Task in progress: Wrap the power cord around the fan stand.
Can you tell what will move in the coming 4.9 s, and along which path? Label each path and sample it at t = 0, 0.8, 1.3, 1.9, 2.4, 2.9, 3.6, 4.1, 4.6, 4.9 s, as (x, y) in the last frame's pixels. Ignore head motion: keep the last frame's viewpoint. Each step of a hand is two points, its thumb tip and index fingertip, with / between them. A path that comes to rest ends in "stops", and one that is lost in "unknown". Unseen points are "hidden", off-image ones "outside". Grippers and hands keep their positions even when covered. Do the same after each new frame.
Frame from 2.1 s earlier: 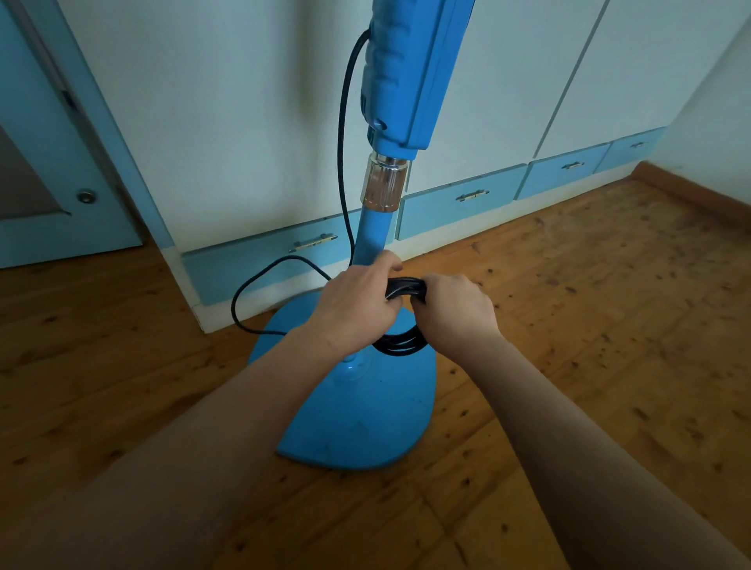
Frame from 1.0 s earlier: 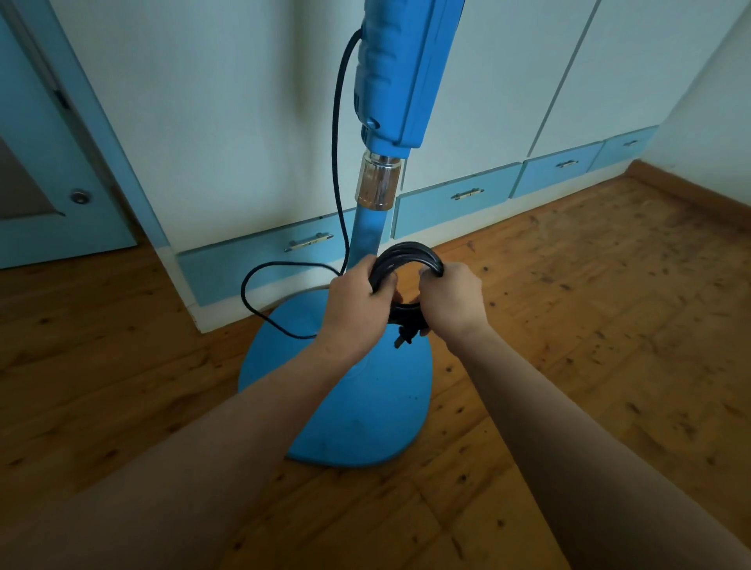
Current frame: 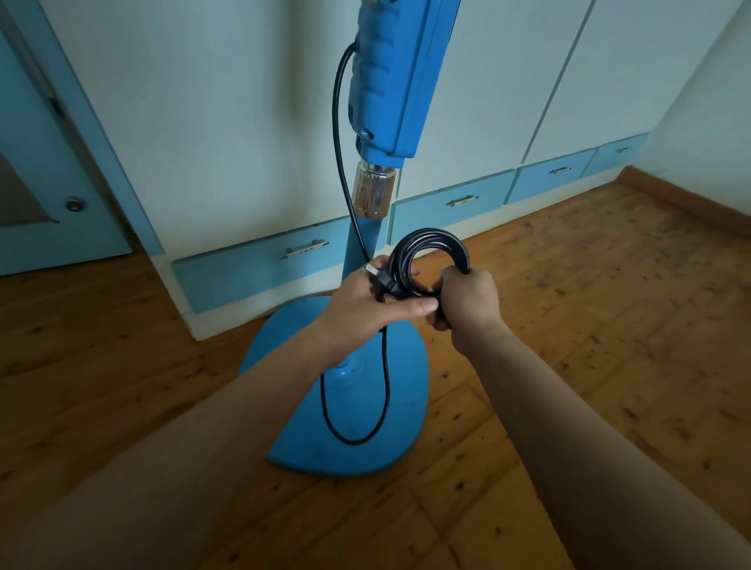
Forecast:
black power cord: (425, 267) (403, 289) (388, 305) (399, 276) (407, 299) (424, 269) (416, 304) (435, 264) (417, 313) (417, 283)
left hand: (434, 304)/(422, 281) (403, 284)/(395, 281) (383, 281)/(375, 287) (386, 262)/(389, 274) (402, 277)/(400, 271) (413, 258)/(413, 275) (420, 287)/(412, 295) (443, 275)/(434, 276) (417, 294)/(407, 296) (415, 286)/(412, 287)
right hand: (451, 279)/(438, 294) (431, 275)/(435, 297) (400, 292)/(410, 231) (423, 271)/(420, 289) (424, 276)/(428, 297) (449, 266)/(437, 289) (433, 276)/(439, 286) (454, 278)/(446, 289) (421, 289)/(424, 292) (442, 269)/(444, 282)

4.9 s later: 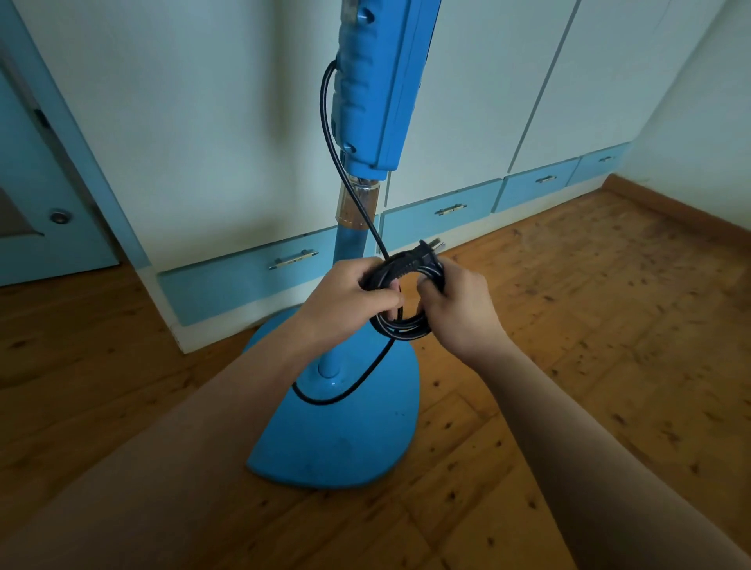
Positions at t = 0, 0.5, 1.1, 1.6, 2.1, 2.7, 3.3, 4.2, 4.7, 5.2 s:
black power cord: (402, 294) (382, 307) (393, 251) (402, 294) (393, 256) (405, 287) (425, 269) (440, 246) (433, 248) (412, 299)
left hand: (400, 297)/(396, 298) (386, 287)/(382, 292) (373, 245)/(381, 265) (396, 280)/(382, 281) (373, 235)/(372, 261) (404, 252)/(412, 271) (386, 228)/(416, 227) (356, 204)/(380, 226) (427, 248)/(414, 237) (404, 289)/(392, 293)
right hand: (427, 279)/(429, 292) (390, 299)/(393, 261) (402, 265)/(400, 276) (420, 272)/(431, 289) (411, 260)/(406, 284) (434, 259)/(438, 276) (449, 267)/(442, 280) (452, 253)/(452, 261) (448, 270)/(446, 270) (420, 281)/(429, 215)

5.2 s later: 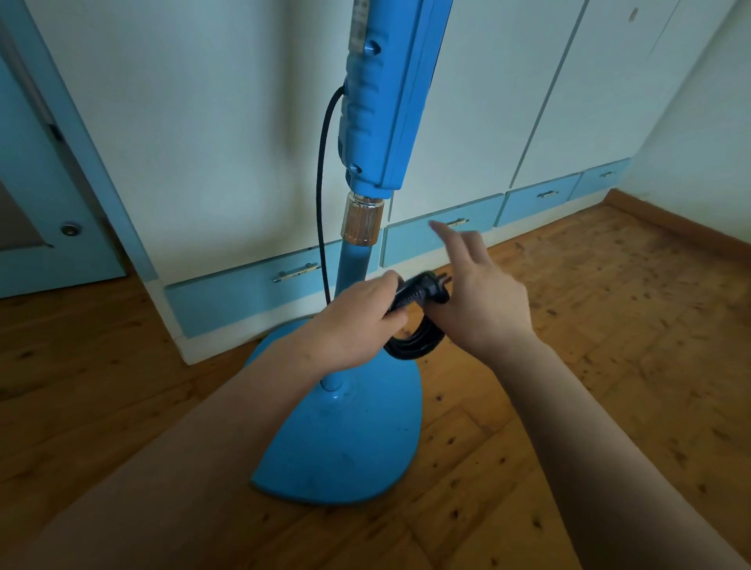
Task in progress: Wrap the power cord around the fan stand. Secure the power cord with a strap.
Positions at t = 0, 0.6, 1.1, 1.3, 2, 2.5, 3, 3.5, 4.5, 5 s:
black power cord: (415, 315) (412, 301) (403, 335) (400, 320) (405, 326) (405, 291) (413, 298) (405, 224) (362, 108) (339, 66)
left hand: (407, 304)/(396, 308) (405, 294)/(405, 303) (399, 310)/(395, 312) (398, 313)/(397, 307) (399, 299)/(394, 298) (391, 268)/(377, 273) (408, 273)/(422, 253) (389, 225)/(378, 215) (329, 79)/(329, 69) (333, 27)/(354, 10)
right hand: (423, 296)/(432, 232) (436, 293)/(434, 302) (412, 313)/(414, 314) (422, 307)/(433, 322) (408, 298)/(426, 313) (400, 288)/(413, 308) (434, 277)/(433, 293) (422, 243)/(421, 252) (375, 101)/(380, 117) (358, 24)/(384, 48)

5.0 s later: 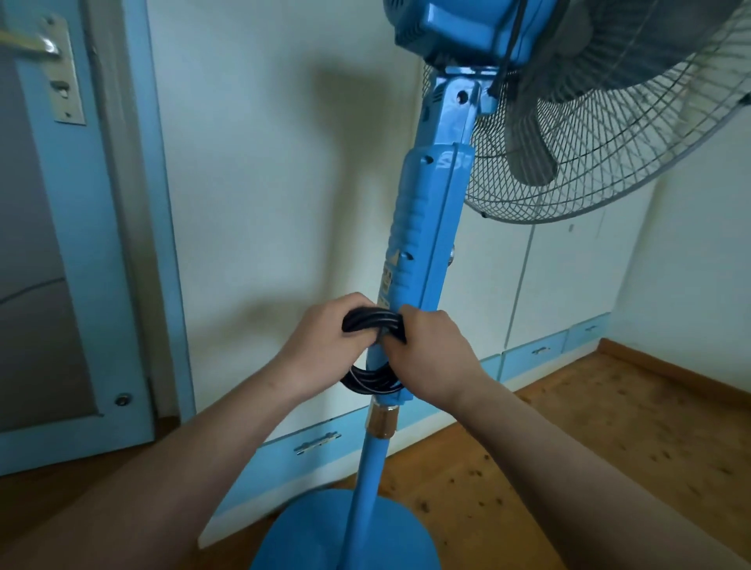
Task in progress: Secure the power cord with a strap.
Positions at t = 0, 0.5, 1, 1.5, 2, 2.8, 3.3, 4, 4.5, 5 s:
black power cord: (374, 350) (374, 299) (381, 295) (378, 302) (372, 315) (375, 332) (364, 331) (359, 332) (353, 340) (351, 356)
dark fabric strap: (515, 35) outside (444, 28) (446, 242) (438, 268) (430, 304) (416, 307) (402, 312) (418, 318) (435, 323)
left hand: (371, 329)/(383, 326) (364, 285)/(365, 292) (368, 279)/(366, 290) (370, 288)/(367, 295) (369, 300)/(362, 305) (382, 314)/(375, 322) (368, 315)/(369, 322) (359, 320)/(333, 335) (350, 326)/(334, 341) (347, 342)/(334, 356)
right hand: (385, 329)/(400, 340) (498, 83)/(503, 103) (422, 148)/(396, 175) (392, 279)/(390, 283) (401, 303)/(397, 294) (389, 327)/(388, 322) (363, 324)/(373, 326) (408, 310)/(395, 341) (427, 326)/(409, 336) (503, 299)/(515, 317)

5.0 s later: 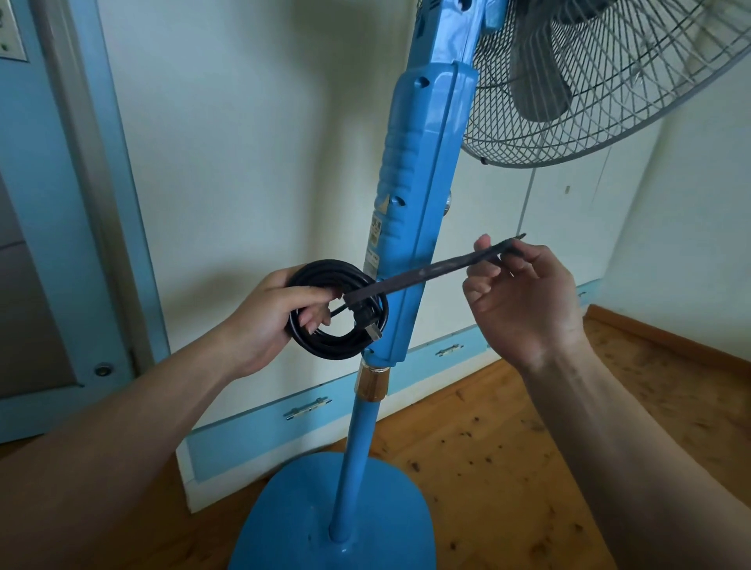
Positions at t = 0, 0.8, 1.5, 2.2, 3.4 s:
black power cord: (336, 309) (386, 438) (414, 447) (372, 449) (372, 449)
dark fabric strap: (429, 271) (413, 337) (438, 378) (369, 370) (362, 365)
left hand: (332, 296)/(317, 310) (406, 395)/(403, 357) (426, 400)/(447, 418) (364, 338)/(385, 375) (350, 345)/(377, 355)
right hand: (505, 245)/(518, 264) (426, 312)/(427, 338) (447, 335)/(439, 359) (397, 393)/(399, 404) (384, 378)/(400, 395)

